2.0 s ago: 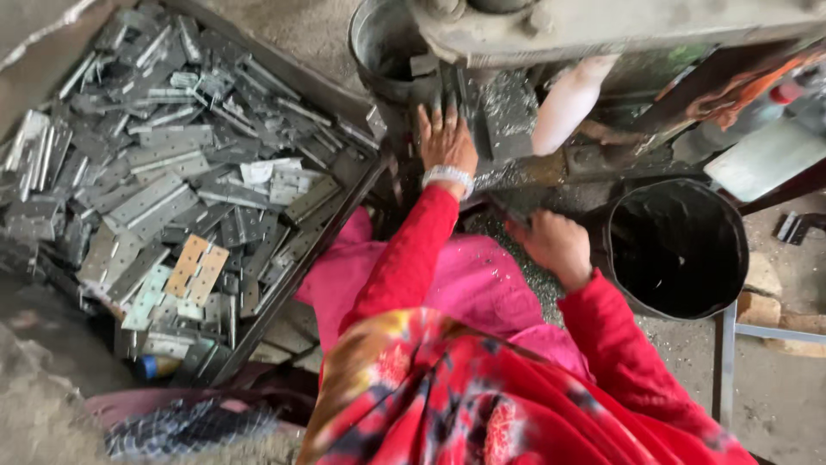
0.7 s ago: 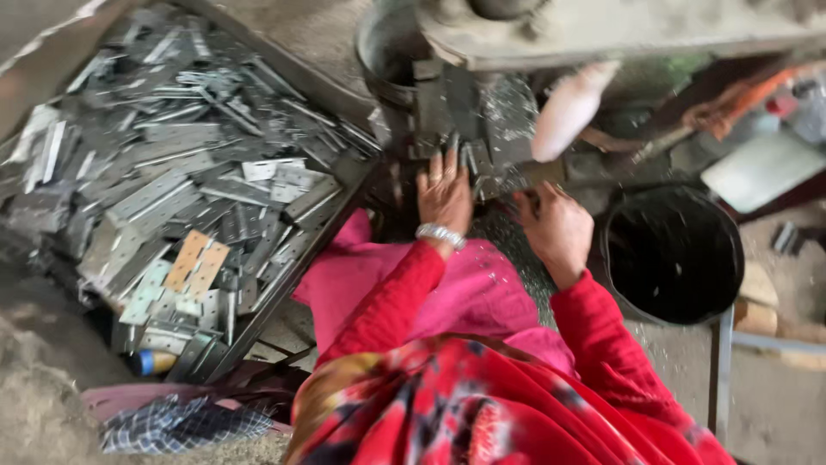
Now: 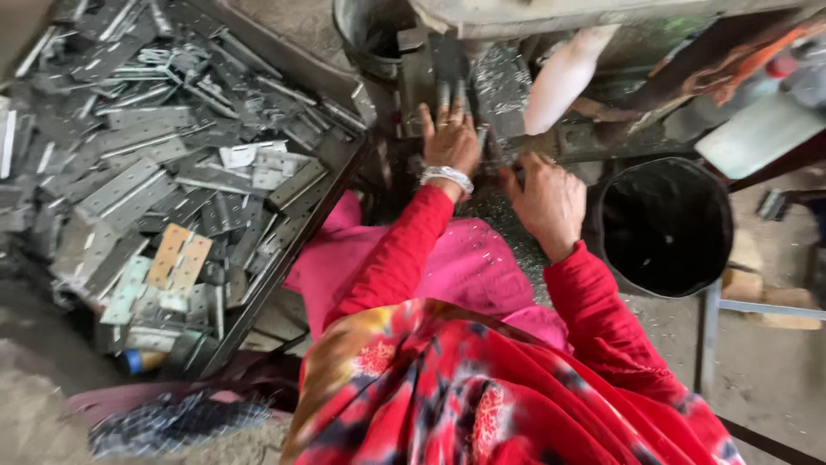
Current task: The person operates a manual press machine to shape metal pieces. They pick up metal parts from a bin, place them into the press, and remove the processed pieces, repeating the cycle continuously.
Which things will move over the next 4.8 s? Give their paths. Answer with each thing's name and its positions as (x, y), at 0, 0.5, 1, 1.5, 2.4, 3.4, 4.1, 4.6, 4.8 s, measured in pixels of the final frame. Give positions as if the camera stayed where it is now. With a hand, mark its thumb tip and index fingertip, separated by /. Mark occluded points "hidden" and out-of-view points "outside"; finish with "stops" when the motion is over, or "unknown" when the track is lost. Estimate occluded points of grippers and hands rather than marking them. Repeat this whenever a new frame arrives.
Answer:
bent metal press lever: (501, 171) (491, 178) (495, 199) (490, 200) (493, 196) (485, 201) (469, 177) (479, 176) (483, 178)
steel butt hinge: (450, 93) (446, 113) (442, 107) (445, 98) (442, 80) (432, 60) (440, 69) stops
steel butt hinge: (297, 185) (297, 185) (297, 185) (297, 185) (297, 185) (297, 185) (269, 179) (426, 132) (443, 124)
left hand: (480, 129)/(461, 110) (473, 141)/(454, 126) (463, 132)/(448, 119) (453, 131)/(447, 119) (453, 120)/(446, 104) (462, 110)/(441, 91) (308, 192)/(292, 160) (411, 139)/(407, 104) (461, 151)/(447, 110)
right hand: (505, 175)/(526, 176) (504, 178)/(525, 177) (510, 213)/(536, 219) (504, 224)/(524, 241) (505, 222)/(530, 232) (501, 230)/(519, 239) (494, 175)/(509, 174) (495, 179)/(514, 175) (498, 181)/(516, 174)

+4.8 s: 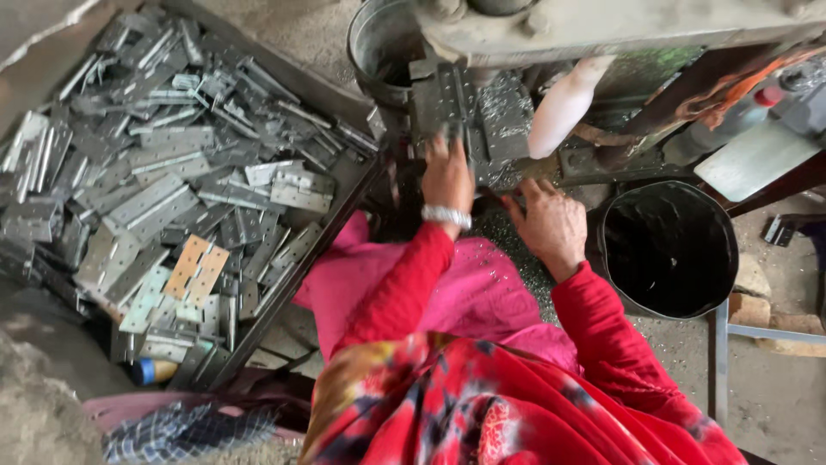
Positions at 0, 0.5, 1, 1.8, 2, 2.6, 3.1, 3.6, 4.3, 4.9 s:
bent metal press lever: (490, 194) (496, 192) (497, 218) (498, 213) (496, 223) (499, 211) (498, 212) (492, 220) (496, 205) (504, 205)
steel butt hinge: (454, 142) (463, 156) (456, 130) (456, 128) (450, 125) (454, 108) (454, 109) (448, 113) (457, 144) (469, 136)
left hand: (469, 168)/(457, 130) (464, 186)/(467, 150) (481, 153)/(457, 136) (463, 160)/(458, 139) (462, 158)/(459, 135) (463, 143)/(456, 125) (463, 142)/(456, 124) (456, 147)/(452, 130) (468, 182)/(459, 161) (482, 161)/(479, 131)
right hand: (506, 198)/(523, 191) (504, 196)/(523, 189) (510, 246)/(529, 252) (508, 239)/(531, 245) (508, 251)/(527, 258) (510, 238)/(533, 243) (508, 230)/(528, 236) (504, 238)/(527, 243) (512, 200)/(530, 198) (519, 197)/(534, 199)

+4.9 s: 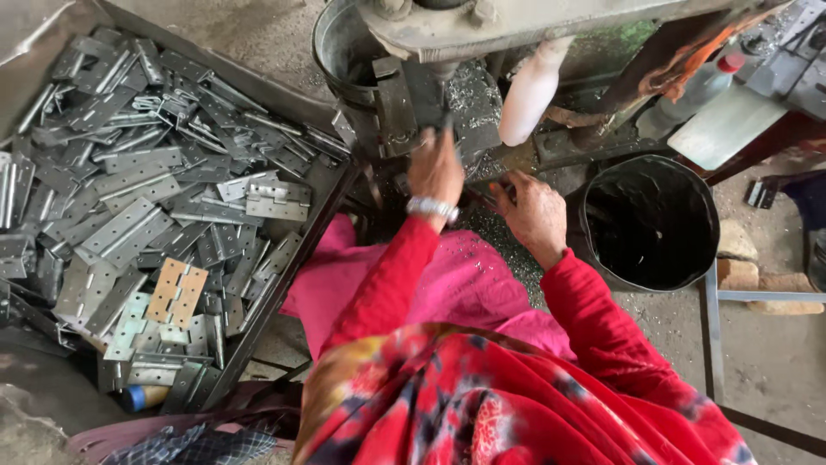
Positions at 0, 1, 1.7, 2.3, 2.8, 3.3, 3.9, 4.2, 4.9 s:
bent metal press lever: (478, 195) (469, 202) (478, 209) (478, 213) (473, 201) (470, 198) (462, 183) stops
steel butt hinge: (436, 129) (425, 121) (420, 111) (417, 105) (412, 85) (413, 76) (419, 84) stops
steel butt hinge: (279, 199) (279, 199) (279, 199) (279, 199) (279, 199) (279, 199) (279, 199) (279, 197) (314, 180)
left hand: (453, 153)/(446, 123) (446, 143)/(427, 129) (435, 143)/(427, 129) (436, 142)/(426, 116) (429, 121)/(419, 105) (441, 122)/(415, 104) (374, 198)/(376, 190) (284, 187)/(285, 171) (315, 179)/(308, 163)
right hand: (491, 185)/(507, 185) (486, 216)/(513, 222) (485, 226)/(509, 232) (486, 235)/(509, 240) (483, 227)/(505, 231) (485, 224)/(504, 226) (484, 198)/(508, 192) (480, 180)/(502, 181) (484, 184)/(503, 185)

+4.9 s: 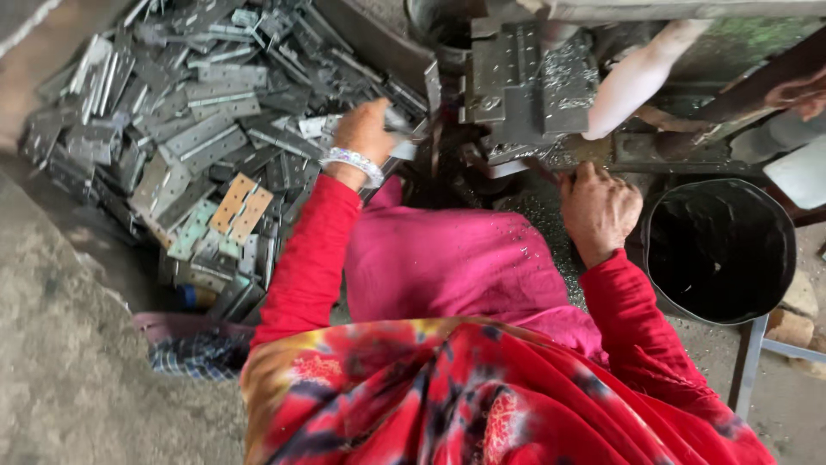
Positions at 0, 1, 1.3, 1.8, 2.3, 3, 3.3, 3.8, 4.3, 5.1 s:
bent metal press lever: (537, 167) (550, 180) (543, 199) (542, 200) (546, 190) (542, 181) (550, 175) (550, 176) (546, 179) (541, 196)
steel butt hinge: (398, 132) (519, 107) (518, 102) (518, 88) (520, 63) (517, 95) (524, 137) (520, 111) (524, 98) (521, 94)
left hand: (389, 133)/(385, 114) (528, 125)/(518, 120) (520, 132)/(516, 122) (517, 121)/(513, 113) (520, 108)/(514, 92) (532, 138)/(508, 106) (512, 150)/(519, 140) (514, 142)/(512, 129) (529, 116)/(517, 105) (517, 132)/(512, 127)
right hand: (563, 176)/(583, 181) (563, 200)/(585, 209) (548, 227)/(562, 240) (547, 223)/(563, 236) (546, 218)/(566, 228) (558, 193)/(579, 188) (571, 165)/(584, 170) (572, 171)/(586, 178) (565, 188)/(589, 189) (544, 223)/(559, 239)

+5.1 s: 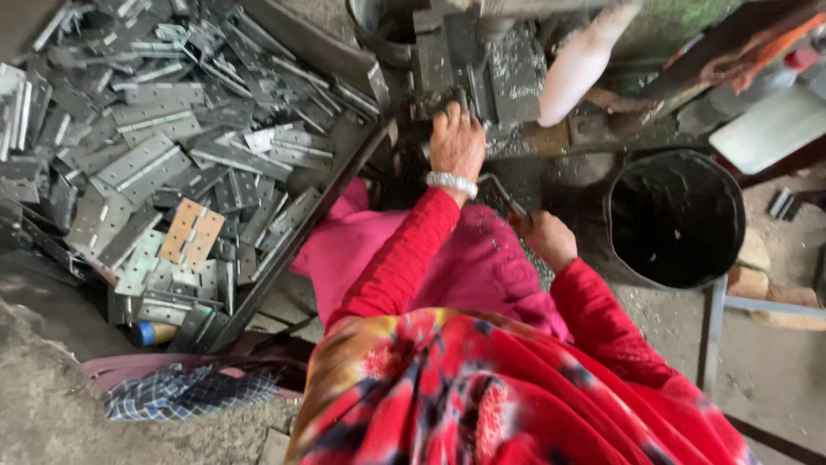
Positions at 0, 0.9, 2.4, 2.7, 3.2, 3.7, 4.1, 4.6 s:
bent metal press lever: (501, 190) (502, 183) (492, 174) (489, 168) (494, 165) (499, 171) (501, 182) (502, 192)
steel butt hinge: (465, 93) (461, 66) (454, 55) stops
steel butt hinge: (302, 147) (302, 147) (302, 147) (305, 150) (431, 102) (462, 112) (460, 114) (462, 97)
left hand: (469, 129)/(463, 125) (473, 98)/(460, 83) (334, 170)/(348, 157) (301, 150)/(307, 139) (438, 124)/(434, 113) (478, 130)/(464, 123) (483, 139)/(463, 123) (481, 122)/(463, 108)
right hand: (507, 216)/(524, 230) (511, 203)/(532, 213) (514, 180)/(540, 174) (515, 173)/(537, 173) (515, 175)/(537, 177) (512, 187)/(538, 183) (514, 207)/(538, 211) (512, 220)/(531, 227)

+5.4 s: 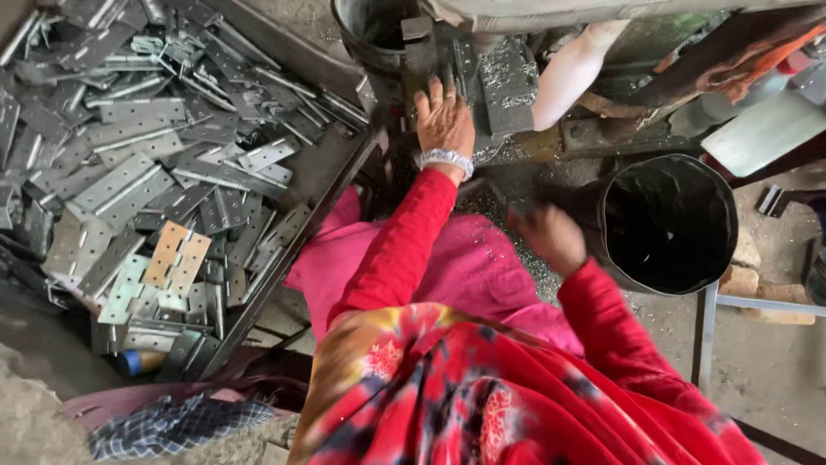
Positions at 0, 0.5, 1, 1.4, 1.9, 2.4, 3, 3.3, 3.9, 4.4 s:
bent metal press lever: (494, 194) (498, 194) (494, 181) (508, 185) (493, 168) (497, 199) (491, 196) (490, 189) (495, 195) (495, 196)
steel butt hinge: (454, 71) (450, 59) (456, 133) (473, 94) (458, 104) (462, 105) (452, 103) (453, 98) (448, 81) (449, 69)
left hand: (463, 103)/(453, 92) (461, 94)/(453, 80) (466, 177)/(459, 155) (484, 113)/(487, 103) (470, 136)/(457, 119) (481, 125)/(460, 118) (463, 141)/(455, 135) (467, 131)/(458, 126) (460, 119)/(456, 111) (458, 111)/(451, 96)
right hand: (508, 214)/(526, 220) (508, 212)/(527, 232) (516, 166)/(531, 161) (523, 158)/(535, 162) (510, 161)/(530, 163) (513, 211)/(536, 214) (502, 223)/(521, 232) (505, 212)/(533, 222) (503, 220)/(522, 225) (510, 225)/(527, 227)

